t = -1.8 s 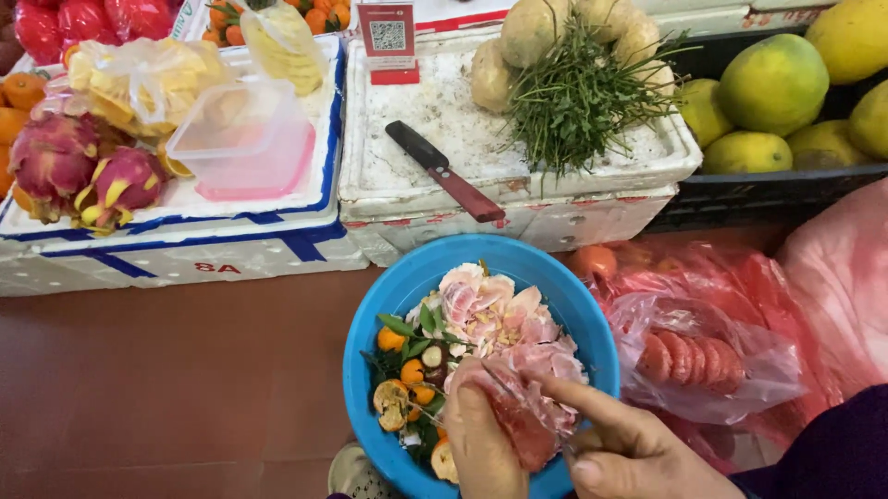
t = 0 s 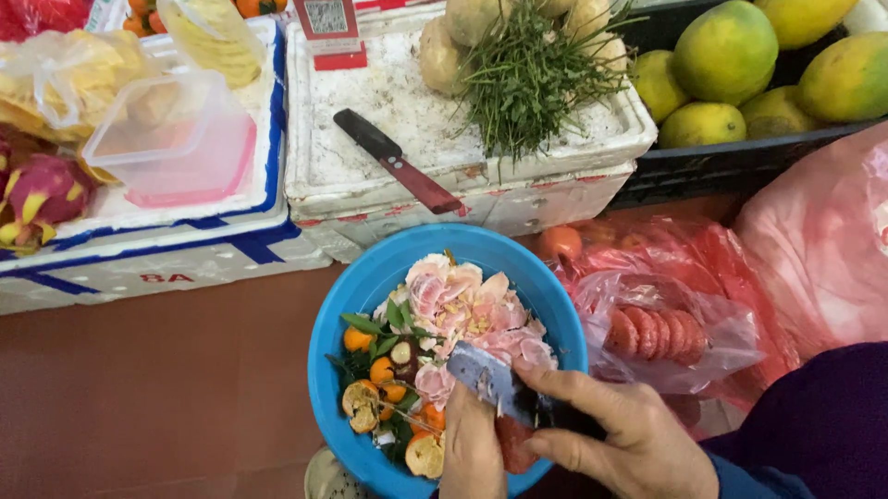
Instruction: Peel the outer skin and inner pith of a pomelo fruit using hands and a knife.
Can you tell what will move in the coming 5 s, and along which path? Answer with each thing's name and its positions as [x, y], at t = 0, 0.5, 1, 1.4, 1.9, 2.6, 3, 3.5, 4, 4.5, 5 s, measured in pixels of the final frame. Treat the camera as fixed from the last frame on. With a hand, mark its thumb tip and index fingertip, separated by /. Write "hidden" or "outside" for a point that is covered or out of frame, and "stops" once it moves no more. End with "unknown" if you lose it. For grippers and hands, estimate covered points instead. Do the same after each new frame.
knife with brown wooden handle: [538, 408] [582, 406] [557, 434] [546, 426] [584, 415] [573, 429] [549, 421] [557, 404] [509, 396] [519, 423] [519, 423]
peeled pink pomelo segment: hidden [520, 422] [519, 436] [528, 452] [530, 445] [523, 442] [525, 457] [476, 427] [453, 397] [445, 395] [465, 394]
right hand: [539, 453]/[523, 375] [637, 409]/[555, 375] [570, 482]/[531, 379] [556, 474]/[532, 388] [626, 418]/[563, 410] [615, 442]/[531, 390] [548, 447]/[527, 385] [566, 382]/[523, 370] [496, 398]/[495, 354] [486, 324]/[488, 284] [496, 363]/[488, 338]

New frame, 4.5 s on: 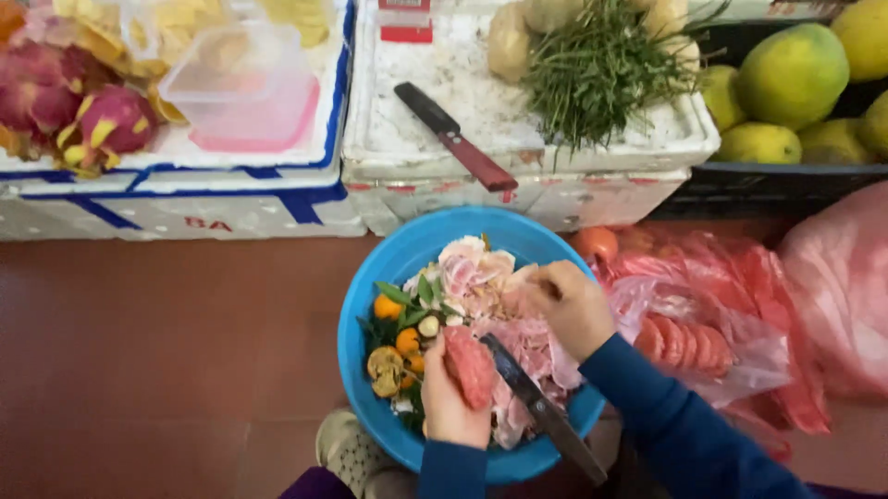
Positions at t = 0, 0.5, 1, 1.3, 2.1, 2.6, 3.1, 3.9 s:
knife with brown wooden handle: [541, 408] [541, 408] [541, 408] [541, 408] [541, 408] [523, 380] [576, 347] [626, 343]
peeled pink pomelo segment: [469, 366] [487, 369] [597, 380] [705, 314] hidden hidden hidden hidden
left hand: [435, 342]/[456, 336] [457, 334]/[471, 333] [575, 348]/[590, 338] [564, 346]/[572, 335] [474, 321]/[478, 315] [448, 287]/[441, 275] [485, 278]/[479, 278] [523, 352]/[525, 336]
right hand: [516, 305]/[524, 266] [524, 342]/[517, 318] [614, 380]/[604, 349] [713, 310]/[715, 305] [637, 312]/[669, 303] [523, 428]/[511, 368] [577, 402]/[561, 361] [561, 336]/[568, 291]

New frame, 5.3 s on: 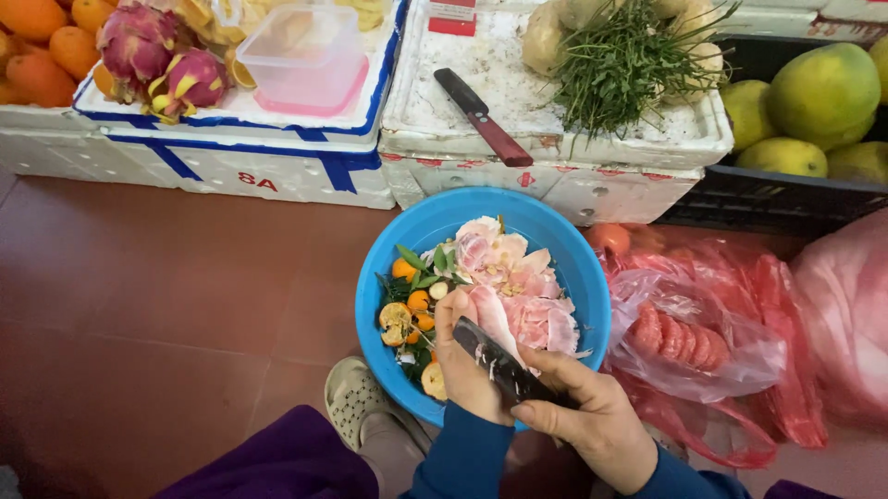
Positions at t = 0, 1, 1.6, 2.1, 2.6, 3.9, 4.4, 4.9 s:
knife with brown wooden handle: [530, 390] [550, 383] [563, 383] [570, 342] [589, 363] [559, 389] stops
pomelo segment with pale membrane and pith: [491, 322] [533, 339] [527, 351] [544, 377] [524, 368] [514, 345] [526, 346] [542, 337]
left hand: [457, 302]/[467, 299] [502, 306]/[513, 294] [503, 305]/[523, 296] [533, 324]/[545, 315] [509, 311]/[528, 314] [490, 296]/[506, 308] [502, 306]/[512, 307] [539, 322]/[545, 305]
right hand: [525, 413]/[519, 358] [549, 426]/[557, 318] [564, 424]/[571, 328] [567, 392]/[574, 301] [589, 404]/[573, 323] [534, 345]/[529, 339] [545, 332]/[541, 326] [562, 320]/[560, 308]

